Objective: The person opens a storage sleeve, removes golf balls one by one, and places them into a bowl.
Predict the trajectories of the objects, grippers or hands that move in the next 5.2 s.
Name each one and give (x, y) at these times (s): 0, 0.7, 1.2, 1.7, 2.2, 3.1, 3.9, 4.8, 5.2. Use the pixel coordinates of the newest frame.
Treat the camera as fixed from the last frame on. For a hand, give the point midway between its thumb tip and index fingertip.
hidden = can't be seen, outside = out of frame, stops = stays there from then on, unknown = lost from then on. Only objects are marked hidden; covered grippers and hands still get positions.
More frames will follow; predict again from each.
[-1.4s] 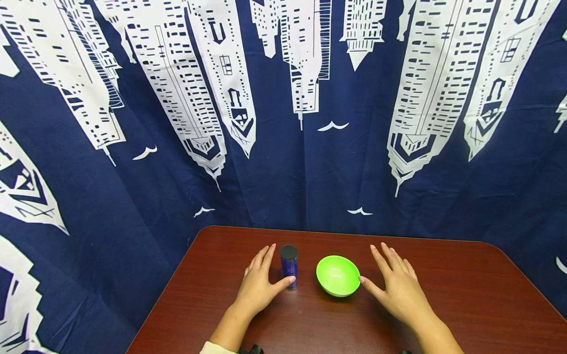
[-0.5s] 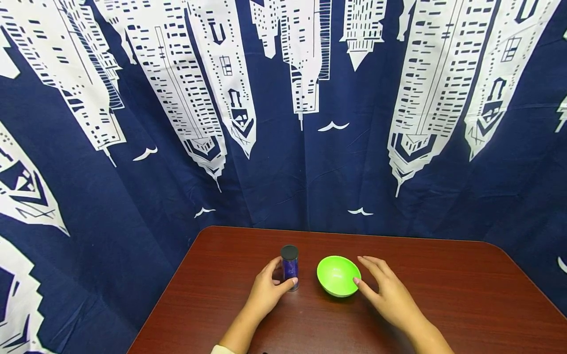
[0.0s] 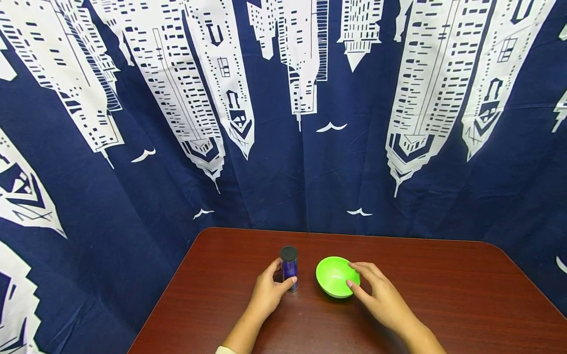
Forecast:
clear plastic golf ball sleeve: (290, 270) (294, 273) (297, 274) (305, 279) (309, 284) (312, 289) (312, 287) (312, 286) (310, 283)
black round sleeve cap: (289, 254) (297, 257) (307, 260) (320, 270) (327, 278) (332, 286) (332, 284) (331, 281) (344, 273)
blue golf ball: (289, 265) (295, 267) (303, 269) (312, 275) (317, 281) (320, 287) (320, 285) (321, 283) (318, 279)
blue golf ball: (290, 274) (293, 276) (296, 276) (302, 281) (305, 285) (308, 290) (308, 289) (308, 288) (306, 285)
left hand: (297, 267) (302, 270) (308, 272) (315, 278) (319, 283) (323, 288) (322, 287) (322, 287) (320, 283)
right hand: (354, 272) (348, 271) (339, 268) (330, 271) (329, 278) (332, 287) (333, 285) (333, 281) (346, 272)

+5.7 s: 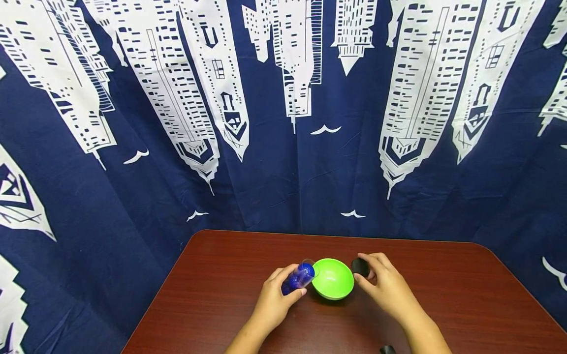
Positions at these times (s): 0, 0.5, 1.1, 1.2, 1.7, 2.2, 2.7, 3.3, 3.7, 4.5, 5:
clear plastic golf ball sleeve: (299, 278) (297, 275) (296, 273) (296, 273) (296, 273) (295, 273) (290, 270) (290, 269) (294, 268) (301, 275) (303, 278)
black round sleeve cap: (360, 267) (375, 275) (371, 288) (371, 289) (371, 291) stops
blue golf ball: (306, 272) (303, 269) (302, 268) (301, 267) (301, 267) (300, 267) (295, 263) (297, 264) (303, 265) (312, 275) (316, 280)
blue golf ball: (295, 281) (293, 279) (293, 277) (293, 277) (292, 277) (291, 277) (286, 273) (285, 271) (290, 270) (297, 276) (301, 279)
left hand: (309, 277) (306, 273) (305, 273) (305, 273) (305, 273) (304, 272) (299, 269) (298, 268) (302, 268) (311, 275) (313, 278)
right hand: (362, 265) (377, 273) (374, 287) (374, 288) (373, 289) (374, 280) (374, 264) (361, 259) (351, 265) (333, 281) (332, 283)

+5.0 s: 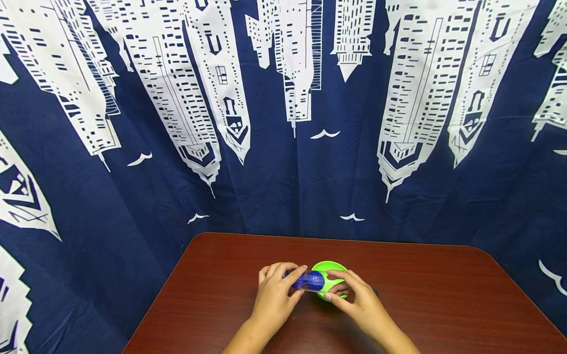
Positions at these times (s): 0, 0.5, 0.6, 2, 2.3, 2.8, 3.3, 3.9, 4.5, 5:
blue golf ball: (315, 281) (317, 282) (317, 282) (318, 283) (317, 283) (316, 282) (325, 286) (326, 285) (327, 283) (329, 278)

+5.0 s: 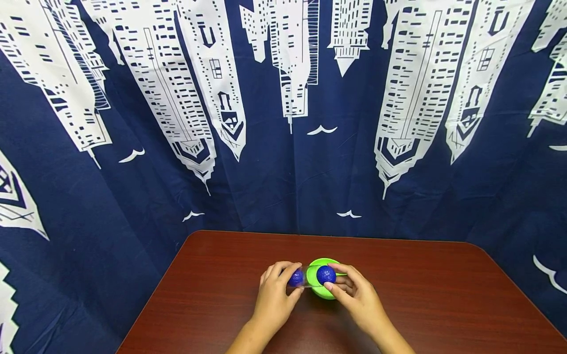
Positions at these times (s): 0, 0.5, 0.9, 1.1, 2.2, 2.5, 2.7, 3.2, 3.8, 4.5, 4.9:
clear plastic golf ball sleeve: (298, 277) (289, 268) (284, 265) (283, 266) (280, 268) (280, 268) (280, 268) (279, 267) (281, 265) (287, 267) (292, 270)
blue golf ball: (326, 275) (329, 271) (325, 274) (325, 276) (323, 282) (322, 282) (322, 282) (322, 283) (329, 288) stops
blue golf ball: (296, 277) (286, 271) (283, 267) (282, 268) (279, 269) (279, 269) (279, 269) (278, 268) (280, 267) (285, 269) (289, 272)
left hand: (309, 276) (298, 268) (293, 263) (292, 262) (289, 263) (289, 264) (288, 263) (288, 263) (291, 262) (297, 266) (302, 269)

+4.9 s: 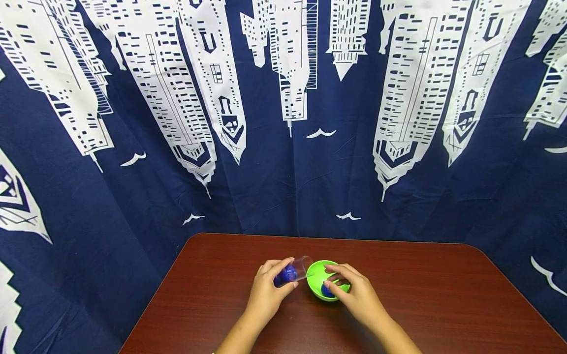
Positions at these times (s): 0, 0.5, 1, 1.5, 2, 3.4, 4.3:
blue golf ball: (289, 273) (291, 275) (293, 274) (292, 272) (300, 276) (319, 281) (319, 281)

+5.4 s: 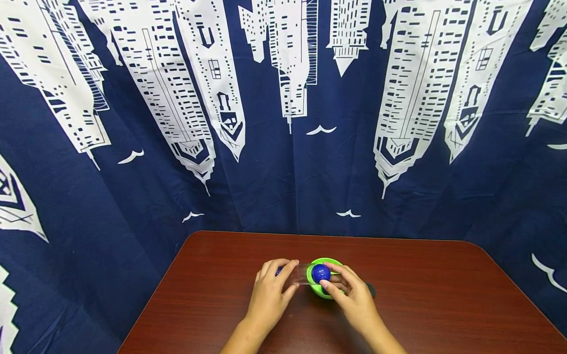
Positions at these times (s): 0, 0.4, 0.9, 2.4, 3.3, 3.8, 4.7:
clear plastic golf ball sleeve: (295, 274) (296, 269) (294, 266) stops
blue golf ball: (321, 274) (330, 266) (325, 267) (317, 277) stops
left hand: (305, 274) (303, 269) (300, 265) stops

